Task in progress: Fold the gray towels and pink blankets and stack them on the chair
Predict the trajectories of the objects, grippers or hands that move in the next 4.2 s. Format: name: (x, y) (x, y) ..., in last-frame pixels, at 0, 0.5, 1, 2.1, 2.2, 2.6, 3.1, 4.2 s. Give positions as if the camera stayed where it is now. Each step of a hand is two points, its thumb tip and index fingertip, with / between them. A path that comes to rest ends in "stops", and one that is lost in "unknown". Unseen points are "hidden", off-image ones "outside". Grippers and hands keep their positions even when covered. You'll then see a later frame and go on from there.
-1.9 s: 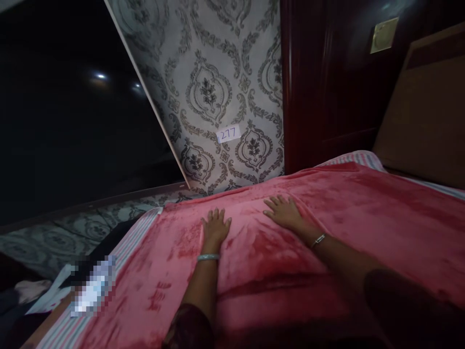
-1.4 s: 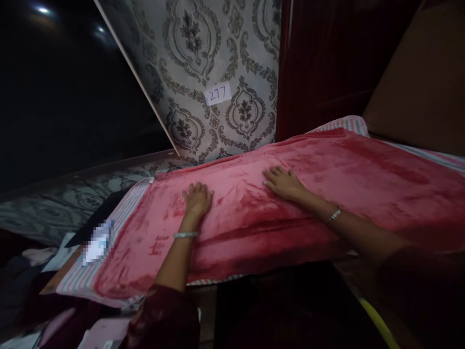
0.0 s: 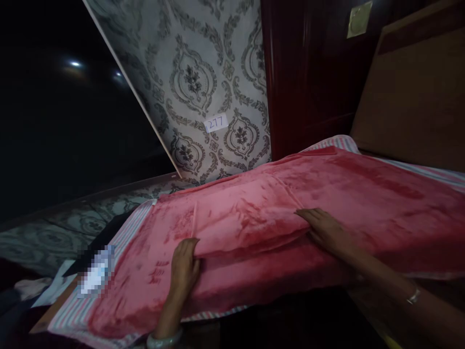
folded pink blanket: (246, 215) (256, 214) (249, 223) stops
left hand: (194, 256)/(199, 241) (154, 178)/(152, 175) unknown
right hand: (311, 225)/(294, 213) (303, 127)/(301, 120) (253, 181)/(249, 175) (268, 191)/(268, 185) (270, 190)/(271, 185) (269, 207)/(266, 194) (269, 230)/(264, 216) (330, 249)/(305, 219)

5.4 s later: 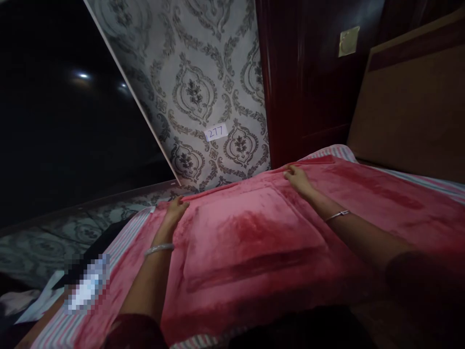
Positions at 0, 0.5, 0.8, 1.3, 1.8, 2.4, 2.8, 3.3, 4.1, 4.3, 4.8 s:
left hand: (190, 201)/(187, 196) (231, 214)/(226, 205) (231, 213)/(225, 204) (207, 222)/(202, 214) (265, 267)/(258, 241) (263, 274)/(261, 246) (261, 271)/(260, 246) (248, 255)/(258, 244) (236, 203)/(237, 198) unknown
right hand: (281, 171)/(278, 167) (247, 210)/(246, 199) (247, 209)/(245, 199) (277, 205)/(274, 196) (238, 231)/(228, 221) (232, 201)/(230, 200) (230, 200)/(228, 194) (242, 269)/(231, 265) (241, 276)/(223, 251) unknown

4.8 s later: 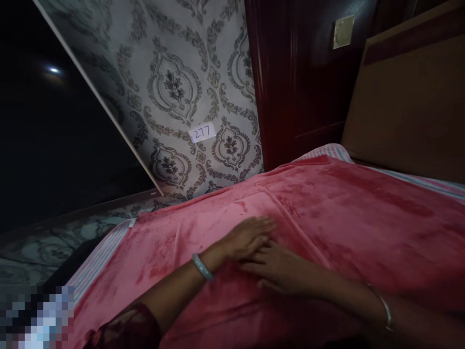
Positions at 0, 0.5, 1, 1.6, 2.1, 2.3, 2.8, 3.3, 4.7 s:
left hand: (263, 235)/(272, 223) (250, 206)/(253, 199) (252, 203)/(252, 194) (277, 202)/(280, 198) (269, 193)/(267, 186) (271, 219)/(271, 205) (217, 246)/(220, 229) (192, 227)/(194, 220) (254, 324)/(251, 295)
right hand: (253, 295)/(233, 272) (264, 296)/(240, 266) (263, 290)/(241, 265) (278, 291)/(257, 257) (279, 287)/(260, 260) (281, 286)/(263, 261) (215, 324)/(194, 293) (218, 317)/(199, 292) (243, 304)/(222, 283)

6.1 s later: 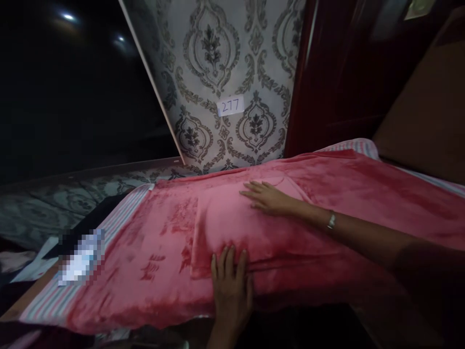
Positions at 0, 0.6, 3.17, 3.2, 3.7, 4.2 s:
folded pink blanket: (256, 223) (256, 223) (258, 219) (258, 219) (264, 219) (273, 246)
left hand: (245, 273)/(246, 250) (299, 269)/(293, 244) (205, 223)/(203, 218) (206, 224)/(203, 217) (211, 225)/(197, 209) unknown
right hand: (249, 206)/(240, 193) (291, 188)/(286, 179) (311, 206)/(306, 199) (312, 207)/(307, 200) (341, 199)/(332, 188) (346, 254)/(330, 246)

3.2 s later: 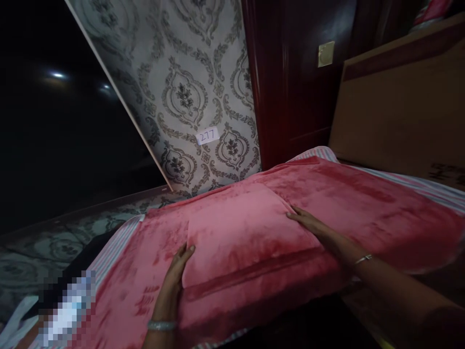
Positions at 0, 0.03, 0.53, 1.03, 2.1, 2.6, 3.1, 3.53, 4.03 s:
folded pink blanket: (243, 233) (243, 232) (245, 231) (257, 255) (299, 201) hidden hidden hidden hidden
left hand: (196, 245)/(195, 240) (196, 246)/(195, 240) (200, 245)/(187, 233) unknown
right hand: (284, 212)/(283, 207) (285, 213)/(283, 207) (300, 203)/(296, 195) (312, 250)/(304, 246) (316, 235)/(318, 210) unknown

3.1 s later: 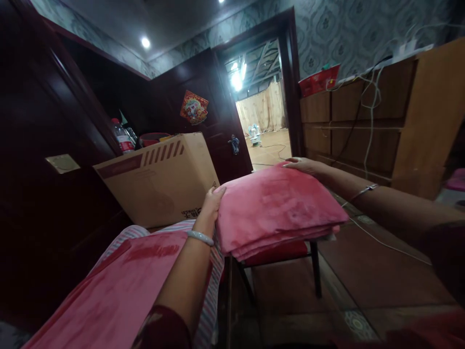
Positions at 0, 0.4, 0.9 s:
left hand: (229, 186)/(222, 183) (225, 184)/(216, 179) (238, 188)/(230, 177)
right hand: (281, 168)/(277, 168) (284, 163)/(280, 158) (269, 169)/(270, 159)

